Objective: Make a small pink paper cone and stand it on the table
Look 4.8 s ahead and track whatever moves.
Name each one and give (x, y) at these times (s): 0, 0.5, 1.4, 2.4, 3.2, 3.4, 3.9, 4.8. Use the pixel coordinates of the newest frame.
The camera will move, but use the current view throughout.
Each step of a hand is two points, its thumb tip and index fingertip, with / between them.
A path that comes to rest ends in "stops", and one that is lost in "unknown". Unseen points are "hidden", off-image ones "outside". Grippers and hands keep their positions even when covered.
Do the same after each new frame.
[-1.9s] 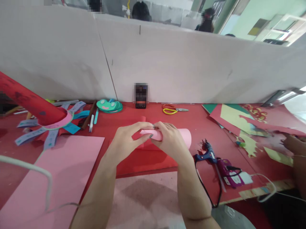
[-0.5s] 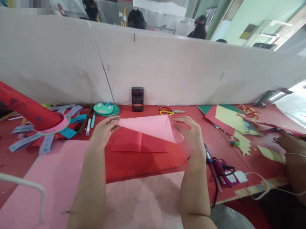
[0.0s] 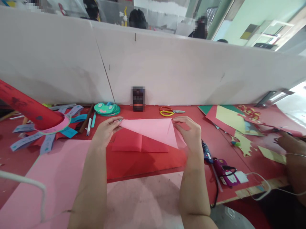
right hand: (174, 123)/(173, 121) (171, 123)/(167, 120) (173, 122)/(170, 124) (166, 126)/(162, 126) (168, 127)/(166, 126) (165, 128)/(162, 128) (166, 123)/(161, 127) (167, 128)/(163, 126)

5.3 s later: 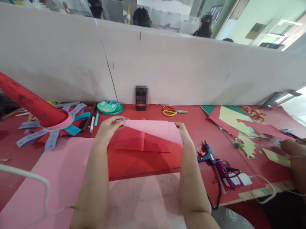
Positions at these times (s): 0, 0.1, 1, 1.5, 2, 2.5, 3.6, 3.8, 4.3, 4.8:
pink paper cone: (155, 129) (155, 130) (152, 129) (162, 136) (177, 140) (179, 142) (175, 139) stops
left hand: (125, 120)/(125, 119) (125, 120)/(125, 119) (122, 117)/(122, 114) (137, 121)/(138, 118) (145, 123)/(146, 120) (138, 122)/(137, 120) (138, 124)/(138, 124) (138, 124)/(137, 124) (143, 124)/(142, 122) (147, 126)/(145, 123)
right hand: (167, 127)/(164, 128) (167, 126)/(164, 128) (169, 123)/(167, 122) (152, 131)/(150, 122) (147, 131)/(144, 122) (151, 131)/(145, 123) (149, 131)/(142, 124) (148, 131)/(142, 124) (149, 131)/(143, 123) (149, 130)/(148, 116)

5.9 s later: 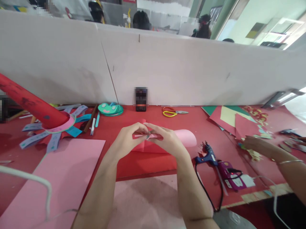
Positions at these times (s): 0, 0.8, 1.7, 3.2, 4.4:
pink paper cone: (177, 136) (178, 135) (168, 127) (166, 130) (169, 130)
blue hot glue gun: (209, 153) (209, 153) (209, 153) (178, 150) (166, 149)
left hand: (149, 134)/(149, 133) (148, 134)/(152, 133) (139, 141)/(138, 138) (142, 144)/(142, 142) (144, 145)/(145, 144)
right hand: (149, 138)/(145, 124) (150, 135)/(145, 120) (205, 161)/(203, 166) (173, 159)/(176, 157) (161, 157)/(167, 153)

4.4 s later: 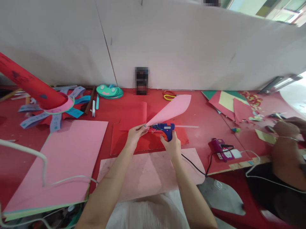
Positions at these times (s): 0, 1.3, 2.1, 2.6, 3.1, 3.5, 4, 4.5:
right hand: (162, 136)/(167, 132) (161, 136)/(167, 134) (160, 136)/(167, 134) (161, 137)/(168, 132) (164, 137)/(172, 136) (160, 136)/(168, 133) stops

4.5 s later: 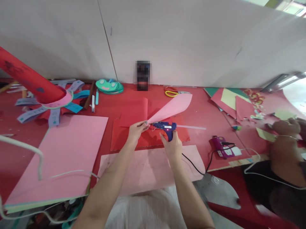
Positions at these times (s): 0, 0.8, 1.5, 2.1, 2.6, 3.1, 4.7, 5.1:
blue hot glue gun: (168, 127) (185, 126) (177, 127) (171, 128) (176, 129) (184, 127) hidden (192, 126)
left hand: (149, 122)/(148, 120) (146, 121)/(146, 120) (144, 120)/(146, 120) (145, 121)/(146, 120) (144, 120)/(145, 120) (144, 119)/(144, 119) stops
right hand: (161, 133)/(169, 131) (176, 130)/(181, 134) unknown

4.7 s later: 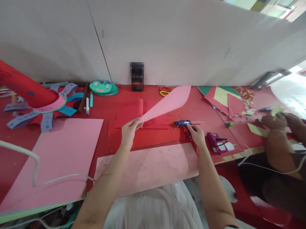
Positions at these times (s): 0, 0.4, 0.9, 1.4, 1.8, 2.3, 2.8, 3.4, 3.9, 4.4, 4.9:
pink paper cone: (168, 104) (168, 104) (170, 104) (170, 102) (166, 103) (165, 102) (168, 104) (161, 106) (162, 108) (170, 113) (167, 107)

